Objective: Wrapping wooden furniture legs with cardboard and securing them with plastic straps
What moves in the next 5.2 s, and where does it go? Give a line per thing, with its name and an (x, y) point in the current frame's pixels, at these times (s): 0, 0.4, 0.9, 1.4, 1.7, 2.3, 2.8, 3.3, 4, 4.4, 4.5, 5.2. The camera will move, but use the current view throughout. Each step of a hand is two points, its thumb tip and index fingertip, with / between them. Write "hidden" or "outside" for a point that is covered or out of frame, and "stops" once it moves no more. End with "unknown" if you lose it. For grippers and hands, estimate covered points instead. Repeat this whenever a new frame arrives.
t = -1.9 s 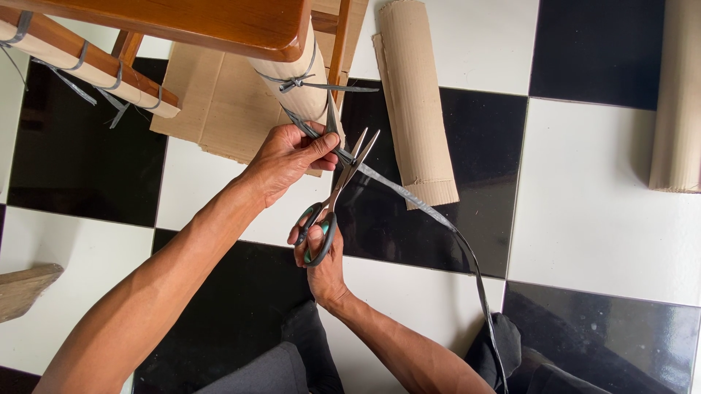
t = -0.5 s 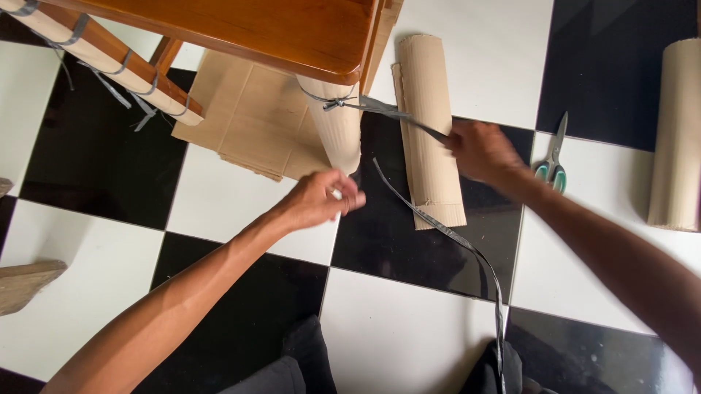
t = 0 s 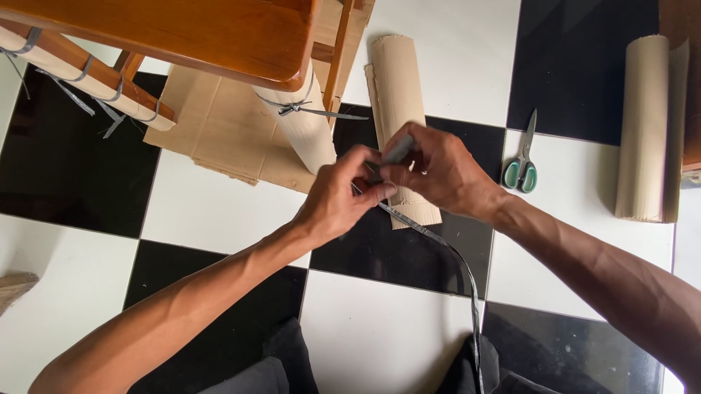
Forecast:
short gray plastic strip: (392, 155) (382, 210) (374, 188) (372, 193) (364, 216) (373, 201) (376, 185) (374, 189) (373, 168) (368, 168) (371, 190) (366, 190)
left hand: (396, 188)/(383, 162) (392, 193)/(377, 192) (366, 174)/(364, 170) (365, 167)/(361, 164) (369, 172)/(366, 167) (368, 176)/(365, 174) (373, 182)/(367, 182) (372, 182)/(368, 180) (366, 169)/(362, 170) (371, 168)/(363, 163) stops
right hand: (388, 174)/(385, 157) (378, 176)/(379, 172) (380, 169)/(380, 173) (377, 177)/(378, 180) (387, 169)/(386, 171) (387, 161)/(385, 164) (383, 163)/(381, 149) (378, 173)/(380, 161) (380, 170)/(390, 167) (380, 163)/(384, 159) stops

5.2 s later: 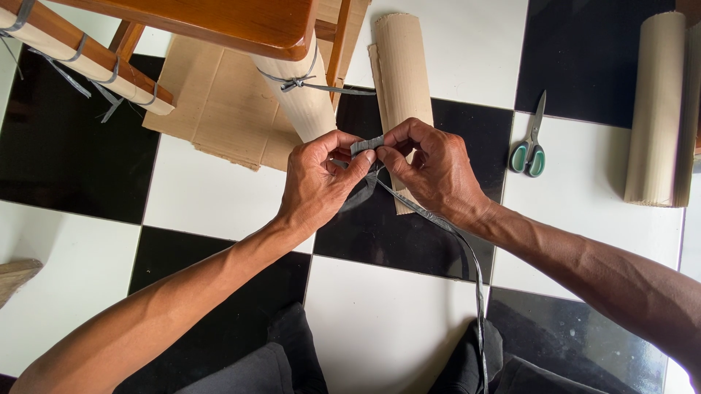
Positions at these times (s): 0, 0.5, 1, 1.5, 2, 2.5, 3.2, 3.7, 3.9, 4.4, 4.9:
short gray plastic strip: (369, 178) (372, 185) (371, 188) (372, 183) (371, 177) (386, 147) (372, 142) (364, 129) (366, 135) (365, 142) (295, 142)
left hand: (372, 156)/(369, 153) (375, 158)/(373, 157) (374, 159)/(374, 159) (374, 147)/(370, 143) (374, 154)/(371, 153) (385, 156)/(383, 146) (372, 143)/(357, 105) (357, 130)/(351, 129) (361, 135)/(356, 135) (357, 133)/(366, 128) (244, 141)/(241, 142)
right hand: (384, 150)/(387, 150) (383, 155)/(390, 154) (394, 152)/(388, 155) (381, 151)/(386, 151) (381, 152)/(388, 150) (389, 141)/(393, 141) (382, 145)/(375, 138) (375, 175)/(370, 133) (370, 164)/(374, 143) (378, 151)/(382, 153) (531, 69)/(534, 68)

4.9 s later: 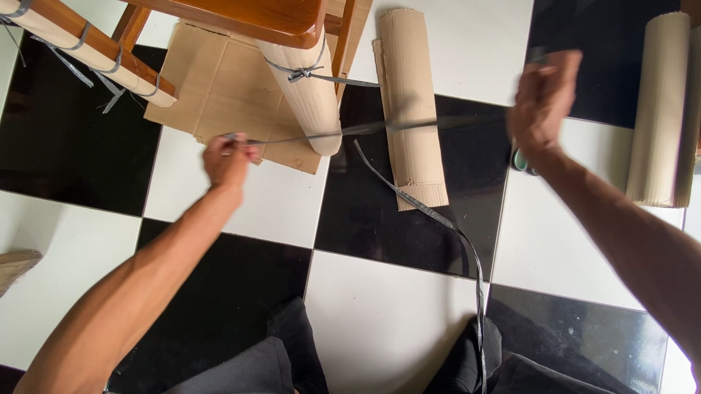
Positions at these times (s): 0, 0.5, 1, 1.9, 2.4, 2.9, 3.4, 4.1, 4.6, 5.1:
short gray plastic strip: (296, 138) (279, 161) (381, 112) (345, 79) (385, 135) (390, 133) (260, 54) (340, 122) (297, 114) (348, 89)
left hand: (244, 136)/(241, 137) (273, 149)/(276, 145) (334, 130)/(286, 102) (279, 82)/(303, 57) (296, 76)/(302, 64) (294, 61)/(307, 65) (220, 49)/(230, 54) (279, 124)/(285, 129) (312, 159)/(318, 160) (236, 72)/(240, 66)
right hand: (534, 67)/(538, 66) (464, 131)/(480, 95) (402, 116)/(382, 127) (308, 106)/(315, 67) (309, 114)/(310, 64) (307, 116)/(299, 44) (334, 90)/(349, 59) (353, 125)/(341, 122) (318, 111)/(315, 109) (352, 88)/(355, 85)

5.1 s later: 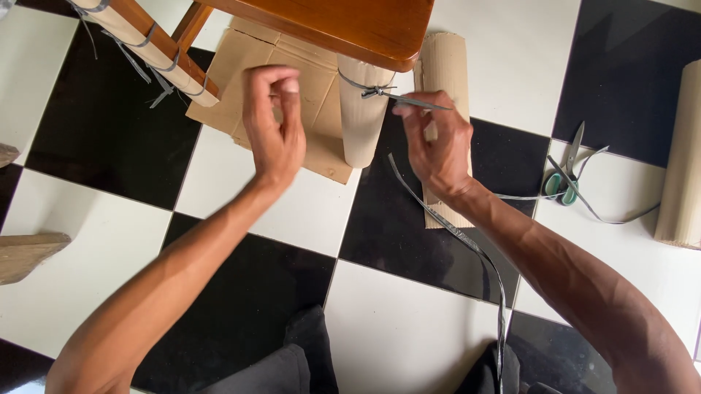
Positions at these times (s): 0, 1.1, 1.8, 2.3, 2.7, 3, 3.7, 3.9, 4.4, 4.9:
short gray plastic strip: (401, 107) (408, 100) (374, 150) (351, 128) (358, 120) (362, 124) (366, 117) (368, 128) (365, 124) (367, 116)
left hand: (296, 81)/(300, 75) (333, 100)/(331, 107) (364, 153)/(355, 152) (377, 161)/(373, 162) (360, 129)/(360, 123) (354, 122)/(353, 122) (374, 149)/(371, 146) (368, 139)/(374, 121) (370, 131)/(350, 132) (371, 124)/(371, 130)
right hand: (403, 106)/(406, 104) (423, 126)/(406, 122) (393, 136)/(377, 130) (372, 124)/(355, 120) (365, 139)/(353, 135) (373, 136)/(366, 136) (386, 120)/(380, 125) (386, 124)/(379, 133) (377, 134)/(372, 140) (384, 139)/(372, 138)

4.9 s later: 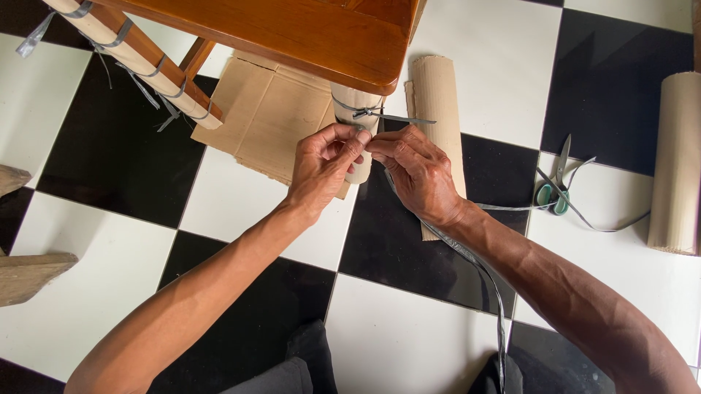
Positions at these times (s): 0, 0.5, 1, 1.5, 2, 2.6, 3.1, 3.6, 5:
left hand: (364, 137)/(365, 142) (338, 125)/(344, 134) (343, 136)/(348, 143) (342, 126)/(344, 143) (365, 136)/(354, 135) (368, 136)/(368, 138) (366, 134)/(366, 139) (363, 136)/(359, 139) (368, 139)/(365, 132)
right hand: (375, 149)/(365, 149) (409, 116)/(398, 121) (397, 139)/(392, 151) (395, 127)/(394, 131) (384, 134)/(385, 132) (381, 143)/(372, 155) (368, 146)/(364, 160) (370, 132)/(369, 144) (371, 132)/(368, 138)

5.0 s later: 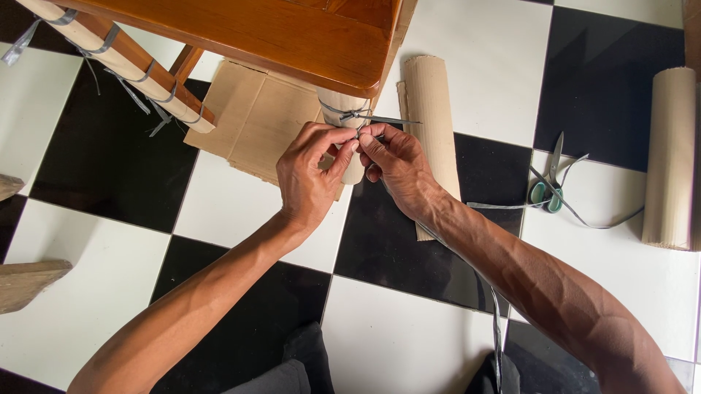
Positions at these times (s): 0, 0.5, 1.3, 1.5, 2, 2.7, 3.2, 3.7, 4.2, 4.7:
short gray plastic strip: (525, 206) (525, 206) (525, 206) (525, 206) (560, 200) (523, 140) (387, 121) (336, 138) (385, 148) (380, 165)
left hand: (359, 142)/(355, 136) (347, 134)/(343, 133) (338, 136)/(328, 128) (321, 153)/(316, 143) (302, 172)/(299, 159) (315, 148)/(310, 135) (317, 125)/(323, 120) (325, 140)/(321, 145) (328, 153)/(323, 166) (331, 171)/(326, 182)
right hand: (362, 135)/(360, 140) (368, 134)/(361, 148) (414, 155)/(419, 162) (470, 176)/(469, 178) (501, 211)/(503, 211) (466, 158)/(468, 157) (380, 126)/(364, 110) (399, 129)/(394, 124) (394, 157)/(385, 157) (385, 170)/(376, 167)

